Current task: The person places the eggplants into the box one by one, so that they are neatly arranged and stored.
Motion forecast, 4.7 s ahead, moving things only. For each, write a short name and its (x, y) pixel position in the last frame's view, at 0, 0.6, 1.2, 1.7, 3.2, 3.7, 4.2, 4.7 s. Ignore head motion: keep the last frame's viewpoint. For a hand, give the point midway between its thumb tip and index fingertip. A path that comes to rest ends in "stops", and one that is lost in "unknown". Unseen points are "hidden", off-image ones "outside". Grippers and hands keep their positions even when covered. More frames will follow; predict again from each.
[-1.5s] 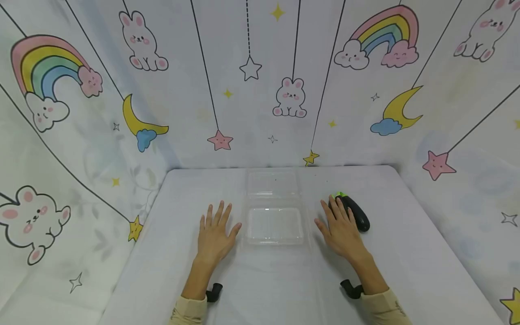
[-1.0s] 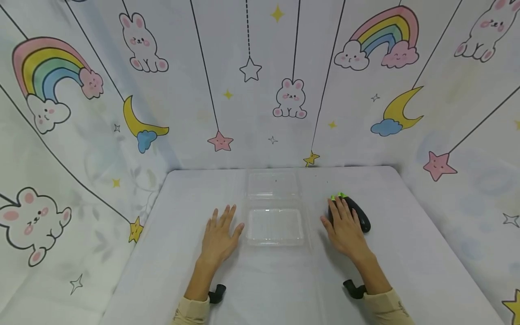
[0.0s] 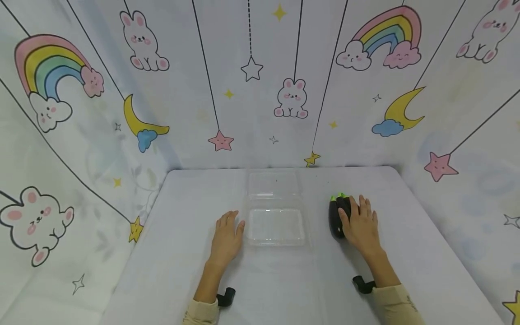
dark purple eggplant with green stem: (357, 212) (357, 212) (354, 208) (354, 208) (345, 198) (331, 197) (320, 199) (307, 202)
right hand: (350, 203) (359, 204) (361, 211) (362, 211) (354, 200) (342, 200) (330, 201) (318, 204)

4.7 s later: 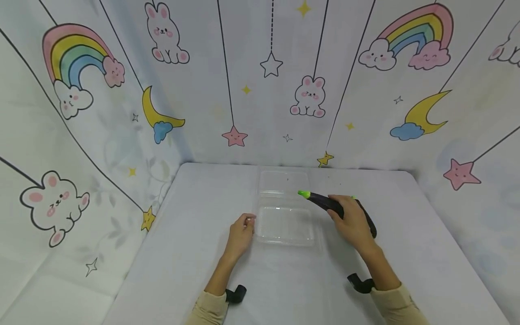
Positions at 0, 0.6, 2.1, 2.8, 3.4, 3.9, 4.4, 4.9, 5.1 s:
dark purple eggplant with green stem: (323, 202) (311, 203) (289, 208) stops
right hand: (331, 205) (318, 206) (296, 209) (293, 212) (292, 213) (295, 208) (305, 204) (321, 202) (328, 202)

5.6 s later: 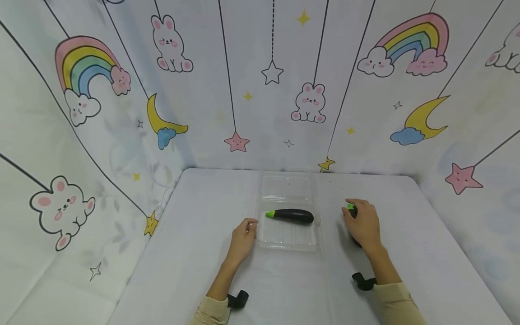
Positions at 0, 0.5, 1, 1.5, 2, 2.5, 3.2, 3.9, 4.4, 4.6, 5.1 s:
dark purple eggplant with green stem: (366, 222) (366, 222) (364, 216) (364, 216) (365, 215) (366, 212) (366, 208) (359, 206) (350, 208) (347, 207) (340, 208)
right hand: (348, 206) (361, 208) (367, 215) (368, 217) (369, 217) (370, 214) (370, 210) (362, 209) (353, 211) (349, 211) (344, 211)

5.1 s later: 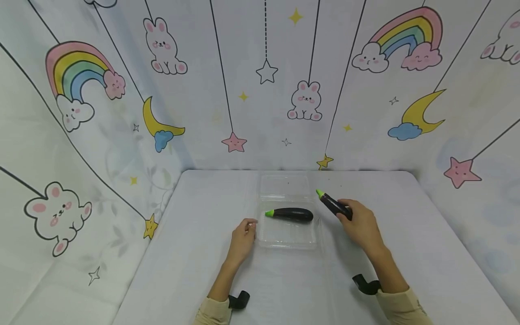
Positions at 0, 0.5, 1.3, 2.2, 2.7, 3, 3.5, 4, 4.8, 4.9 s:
dark purple eggplant with green stem: (335, 206) (329, 208) (318, 210) (300, 213) (294, 215) (291, 216) (288, 219) stops
right hand: (342, 209) (336, 210) (324, 213) (307, 216) (301, 217) (298, 218) (294, 221) stops

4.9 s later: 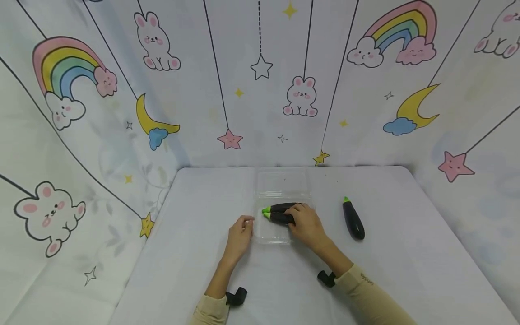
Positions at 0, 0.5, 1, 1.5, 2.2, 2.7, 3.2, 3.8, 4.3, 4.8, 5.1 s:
dark purple eggplant with green stem: (353, 220) (353, 220) (353, 220) (353, 220) (353, 220) (352, 216) (351, 214) (349, 212) (349, 208) (346, 202) (345, 200)
right hand: (289, 220) (292, 220) (299, 218) (314, 215) (343, 213) (355, 212) (351, 216) (352, 215) (353, 209) (353, 206) (352, 204)

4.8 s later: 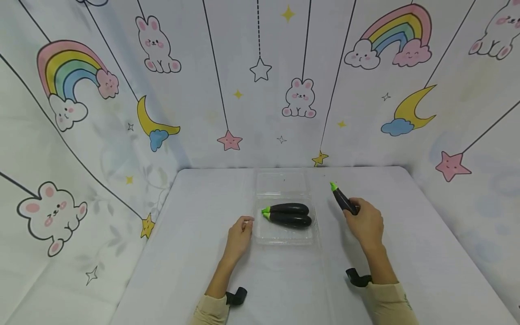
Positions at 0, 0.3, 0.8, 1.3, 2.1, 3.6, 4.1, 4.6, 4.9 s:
dark purple eggplant with green stem: (344, 200) (343, 198) (330, 200) (320, 203) (304, 208) (284, 222) (285, 226) (287, 230) (287, 230)
right hand: (351, 205) (350, 203) (336, 204) (327, 207) (312, 212) (293, 226) (290, 230) stops

